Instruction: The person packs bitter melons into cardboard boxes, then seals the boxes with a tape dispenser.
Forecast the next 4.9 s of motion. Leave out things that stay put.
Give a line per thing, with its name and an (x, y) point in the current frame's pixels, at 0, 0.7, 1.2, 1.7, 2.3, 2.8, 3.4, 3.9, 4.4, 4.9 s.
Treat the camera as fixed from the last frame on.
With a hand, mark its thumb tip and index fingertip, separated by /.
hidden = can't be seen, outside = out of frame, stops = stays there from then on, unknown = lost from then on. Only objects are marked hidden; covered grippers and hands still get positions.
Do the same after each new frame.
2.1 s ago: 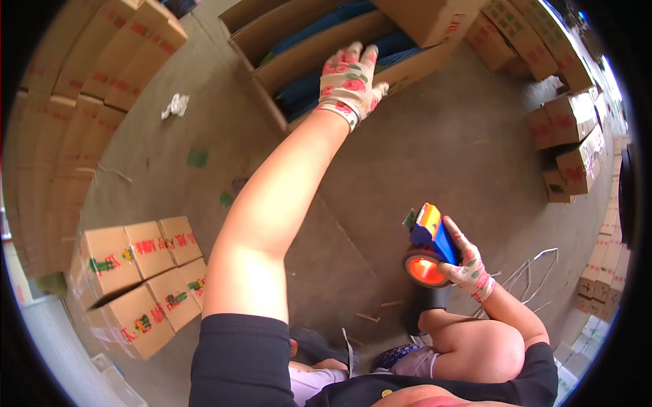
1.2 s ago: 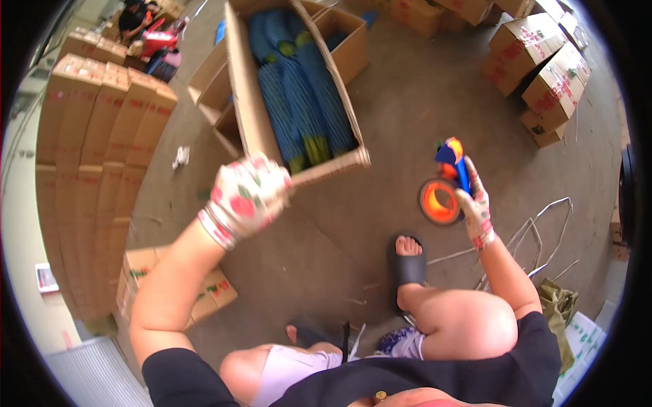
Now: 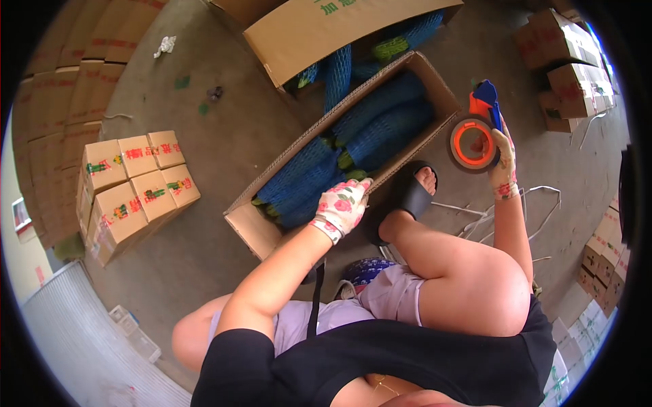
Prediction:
long cardboard box of bitter melons: (344, 158) (361, 151) (361, 151) (361, 151) (361, 151) (361, 151) (348, 161) (347, 155) (348, 148) (344, 148)
long cardboard box of bitter melons: (346, 36) (347, 25) (355, 26) (329, 17) outside stops
bitter melon in blue foam net: (338, 76) (338, 76) (338, 76) (338, 76) (325, 57) outside hidden hidden hidden hidden
left hand: (365, 200)/(365, 185) (339, 71)/(329, 39) (314, 75)/(322, 36) (265, 8)/outside (344, 68)/(309, 65) outside (245, 214)/(232, 225) (281, 161)/(263, 166) (318, 163)/(303, 138) (355, 182)/(353, 147)
right hand: (494, 132)/(488, 108) (496, 134)/(496, 120) (421, 49)/(418, 59) outside (374, 21)/(373, 5) (415, 41)/(409, 26) (430, 85)/(428, 80) (434, 127)/(436, 98) (418, 134)/(433, 129) (348, 117)/(350, 106)

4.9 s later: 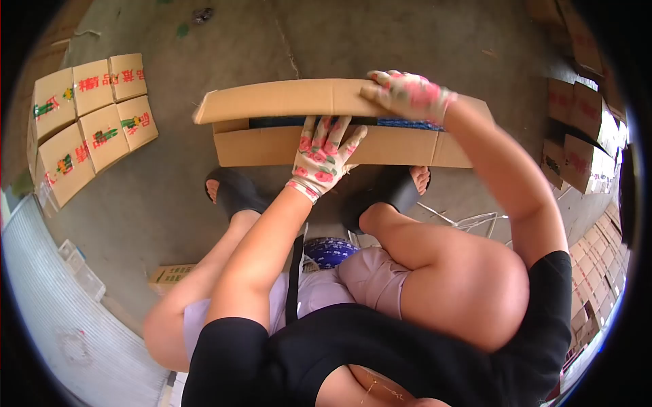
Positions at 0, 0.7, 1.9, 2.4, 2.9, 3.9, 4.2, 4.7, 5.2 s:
blue and orange tape dispenser: (490, 144) (490, 144) (276, 113) (264, 97) (261, 86) (251, 89) (290, 89) (257, 87) (258, 96)
long cardboard box of bitter melons: (346, 122) hidden (318, 89) (300, 90) stops
right hand: (370, 95)/(373, 80) (495, 134)/(503, 113) (298, 130)/(254, 96) (290, 110)/(238, 95) (284, 101)/(242, 62) (270, 114)/(233, 78) (312, 111)/(273, 70) (276, 108)/(236, 69) (286, 130)/(241, 93)

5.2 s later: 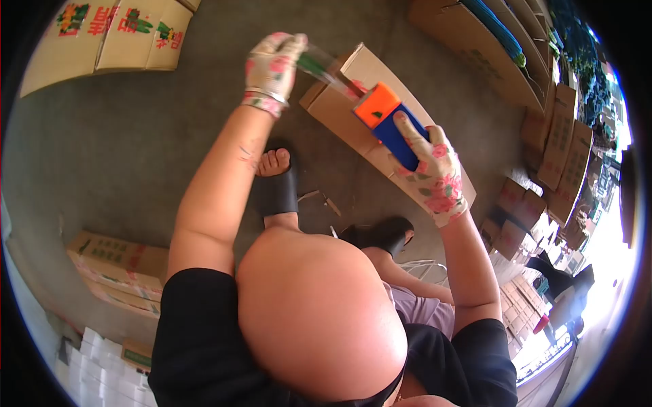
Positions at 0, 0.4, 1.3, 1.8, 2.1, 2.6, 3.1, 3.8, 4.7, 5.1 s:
blue and orange tape dispenser: (392, 124) (385, 118) (406, 130) (425, 143) (421, 152) (461, 223) (460, 212) (474, 233) (469, 228) (473, 247)
long cardboard box of bitter melons: (389, 127) (389, 127) (431, 173) (451, 177) (453, 177) (453, 186) (449, 186) (454, 193) (448, 198) (440, 215)
left hand: (306, 41)/(302, 48) (295, 35)/(285, 41) (346, 77)/(349, 87) (433, 95)/(436, 83) (440, 134)/(436, 129) (437, 146)/(434, 135) (439, 160)/(444, 143) (443, 167)/(452, 157) (370, 138)/(340, 110) (424, 220)/(445, 184)
right hand: (401, 166)/(399, 118) (396, 153)/(391, 107) (401, 160)/(405, 126) (423, 171)/(427, 134) (421, 183)/(427, 148) (461, 245)/(466, 221) (460, 233)/(464, 209) (473, 249)/(478, 233) (469, 231)/(480, 223) (469, 250)/(482, 247)

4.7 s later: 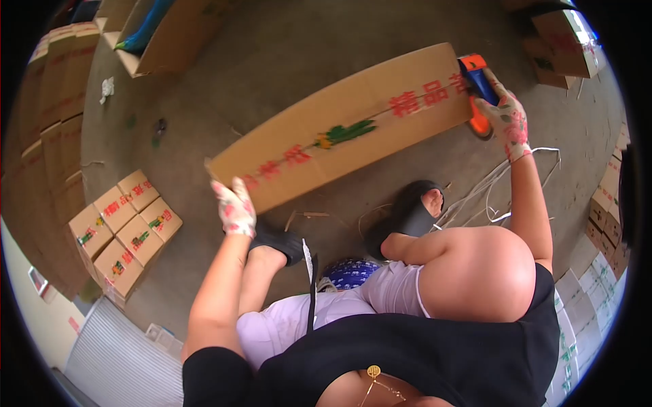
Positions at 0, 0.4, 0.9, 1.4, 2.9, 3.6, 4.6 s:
blue and orange tape dispenser: (478, 94) (513, 113) (495, 196) (505, 190) (484, 177) (441, 123) (514, 164)
long cardboard box of bitter melons: (341, 130) (360, 153) (403, 185) (446, 174) (388, 122) (381, 100) (369, 142)
left hand: (236, 178)/(216, 181) (368, 167)/(339, 112) (446, 172)/(438, 167) (451, 76)/(443, 87) (417, 103)/(393, 51) (387, 71)/(367, 35) (352, 203)/(318, 155)
right hand: (479, 99)/(487, 69) (509, 122)/(528, 97) (493, 216)/(517, 188) (500, 222)/(518, 188) (478, 201)/(493, 172) (441, 117)/(440, 95) (526, 161)/(528, 137)

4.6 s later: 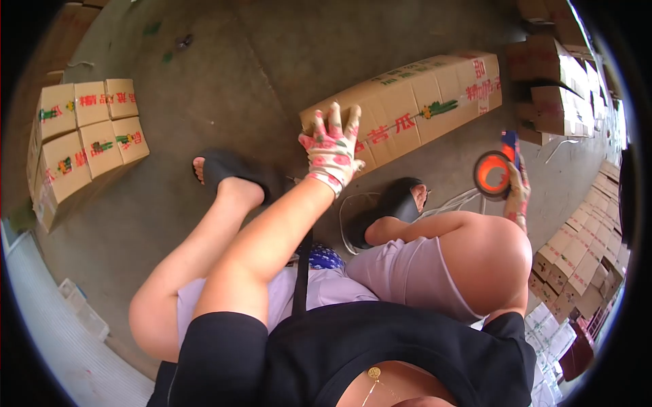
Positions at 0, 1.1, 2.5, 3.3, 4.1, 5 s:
blue and orange tape dispenser: (499, 168) (400, 201) (353, 102) (356, 109) (512, 124) (470, 107)
long cardboard box of bitter melons: (407, 110) (386, 138) (396, 100) (359, 56) (393, 96) (359, 95)
left hand: (361, 166)/(355, 109) (368, 145)/(373, 168) (350, 165)/(340, 116) (306, 58)/(299, 47) (322, 137)/(340, 110) (237, 109)/(233, 107)
right hand: (510, 164)/(512, 153) (400, 230)/(413, 192) (349, 122)/(359, 89) (355, 124)/(361, 96) (529, 126)/(518, 114) (491, 108)/(481, 103)

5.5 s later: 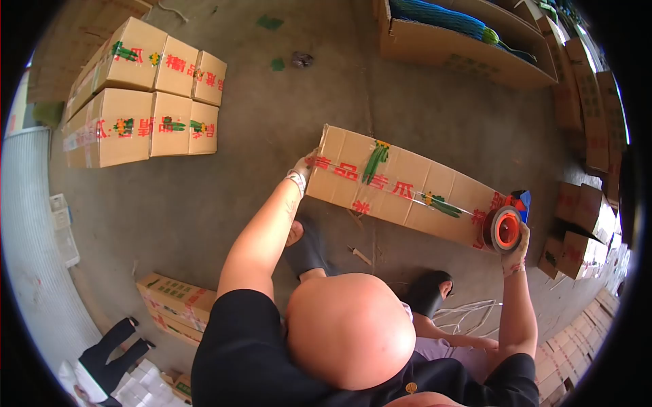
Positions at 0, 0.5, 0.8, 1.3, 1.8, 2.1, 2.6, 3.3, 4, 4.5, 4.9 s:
blue and orange tape dispenser: (507, 222) (503, 233) (496, 196) (192, 222) (415, 200) (414, 49) (424, 77) (360, 245) (397, 239) stops
long cardboard box of bitter melons: (410, 188) (363, 192) (118, 153) (63, 158) (70, 119) stops
long cardboard box of bitter melons: (464, 49) (464, 49) (464, 49) (464, 49) (464, 49) (464, 49) (464, 49) (375, 157) (381, 160) stops
bitter melon in blue foam net: (443, 18) (443, 18) (443, 18) (443, 18) (443, 18) (443, 18) (443, 18) (443, 18) (332, 174) (305, 119) (325, 109)
left hand: (313, 147)/(323, 150) (230, 175)/(243, 168) (37, 202)/(49, 173) (47, 174)/(32, 170) (52, 115)/(44, 113) (57, 130)/(45, 129) (54, 152)/(33, 166) (260, 166)/(248, 155) (324, 188)/(338, 158) (299, 120)/(310, 105) (308, 128)/(311, 101)
right hand: (523, 223)/(512, 218) (524, 237)/(512, 225) (556, 212)/(501, 146) (188, 216)/(192, 195) (436, 204)/(434, 148) (423, 58)/(423, 12) (429, 82)/(433, 52) (380, 266)/(374, 231) (424, 179)/(418, 152) (433, 181)/(422, 160) (388, 180)/(381, 130)

